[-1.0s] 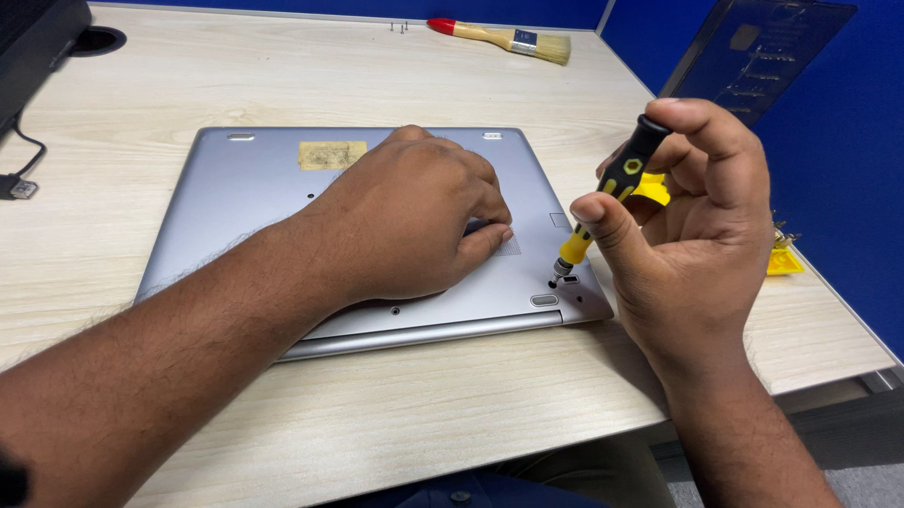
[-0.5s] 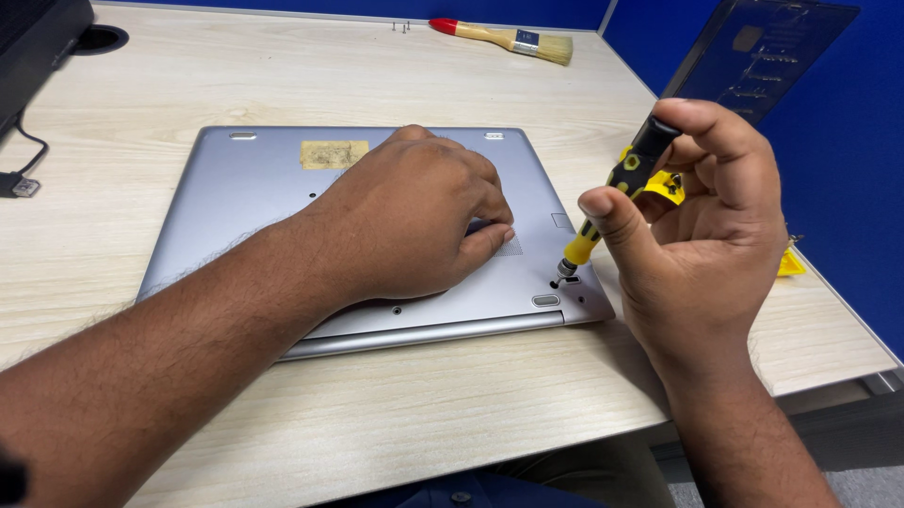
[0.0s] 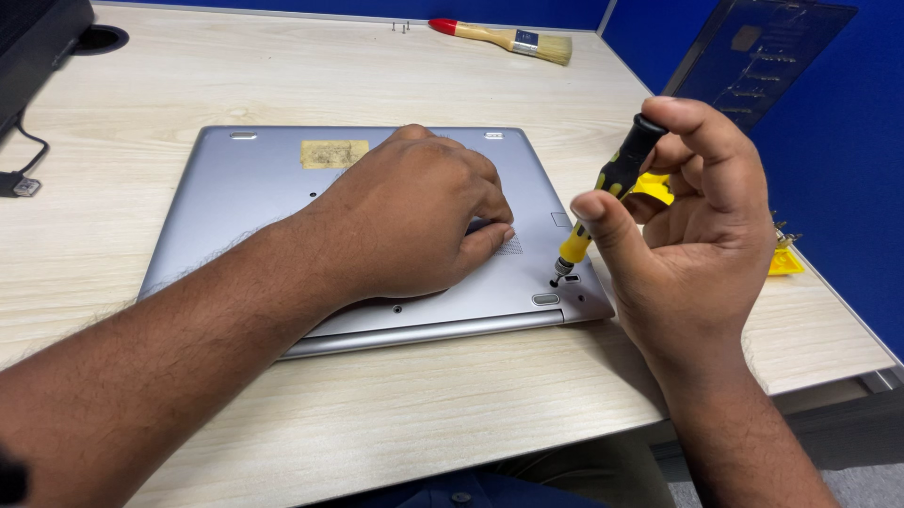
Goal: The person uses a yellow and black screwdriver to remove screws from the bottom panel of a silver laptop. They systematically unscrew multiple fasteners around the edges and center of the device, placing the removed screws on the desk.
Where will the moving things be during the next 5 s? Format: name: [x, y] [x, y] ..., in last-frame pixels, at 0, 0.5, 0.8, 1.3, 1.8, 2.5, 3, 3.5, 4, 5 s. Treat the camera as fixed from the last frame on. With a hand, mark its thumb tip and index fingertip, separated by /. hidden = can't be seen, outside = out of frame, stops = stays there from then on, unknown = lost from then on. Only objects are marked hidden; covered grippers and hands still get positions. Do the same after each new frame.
yellow and black screwdriver: [606, 195] [608, 196] [607, 195] [621, 191] [619, 192] [622, 192] [624, 192] [641, 186] [653, 207] [622, 210]
left hand: [504, 237]/[501, 225] [504, 239]/[501, 226] [502, 238]/[500, 229] [503, 238]/[501, 229] [502, 236]/[500, 229] [504, 236]/[502, 229] [504, 238]/[502, 229] [504, 236]/[501, 227] [299, 127]/[285, 116] [190, 170]/[195, 158]
right hand: [592, 188]/[650, 122] [597, 185]/[654, 115] [610, 196]/[652, 117] [609, 180]/[679, 122] [611, 180]/[676, 125] [613, 180]/[678, 124] [616, 180]/[684, 126] [640, 165]/[710, 117] [636, 178]/[612, 162] [568, 206]/[586, 221]

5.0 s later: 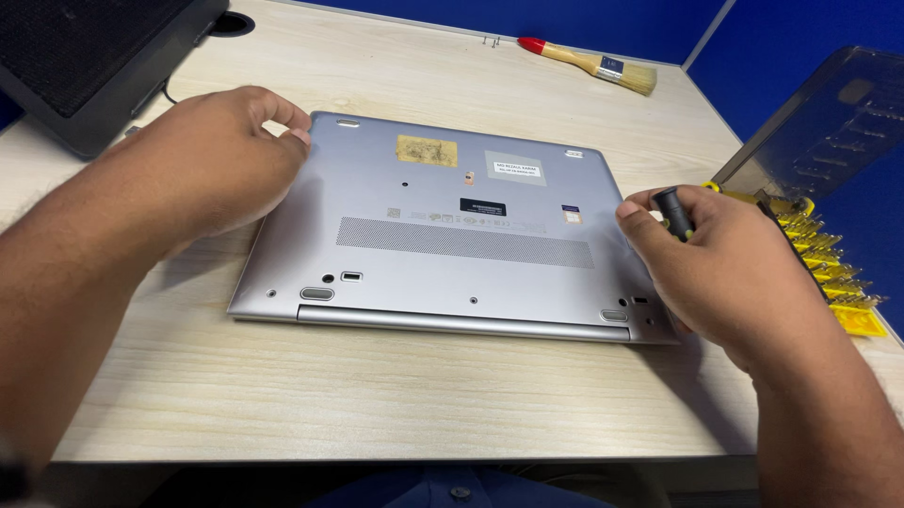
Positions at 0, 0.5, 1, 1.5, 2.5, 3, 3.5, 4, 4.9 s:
yellow and black screwdriver: [681, 229] [521, 78] [516, 78] [510, 79] [513, 80] [512, 84] stops
left hand: [295, 144]/[295, 135] [439, 141]/[443, 134] [426, 216]/[431, 142] [429, 215]/[433, 143] [431, 214]/[433, 144] [431, 213]/[433, 146] [431, 216]/[431, 149] [429, 215]/[429, 154] [429, 216]/[423, 166]
right hand: [628, 218]/[641, 237] [514, 40]/[507, 22] [516, 44]/[544, 10] [505, 55]/[536, 7] [507, 56]/[535, 4] [506, 63]/[541, 3] [498, 78]/[535, 7] [502, 94]/outside [496, 104]/outside

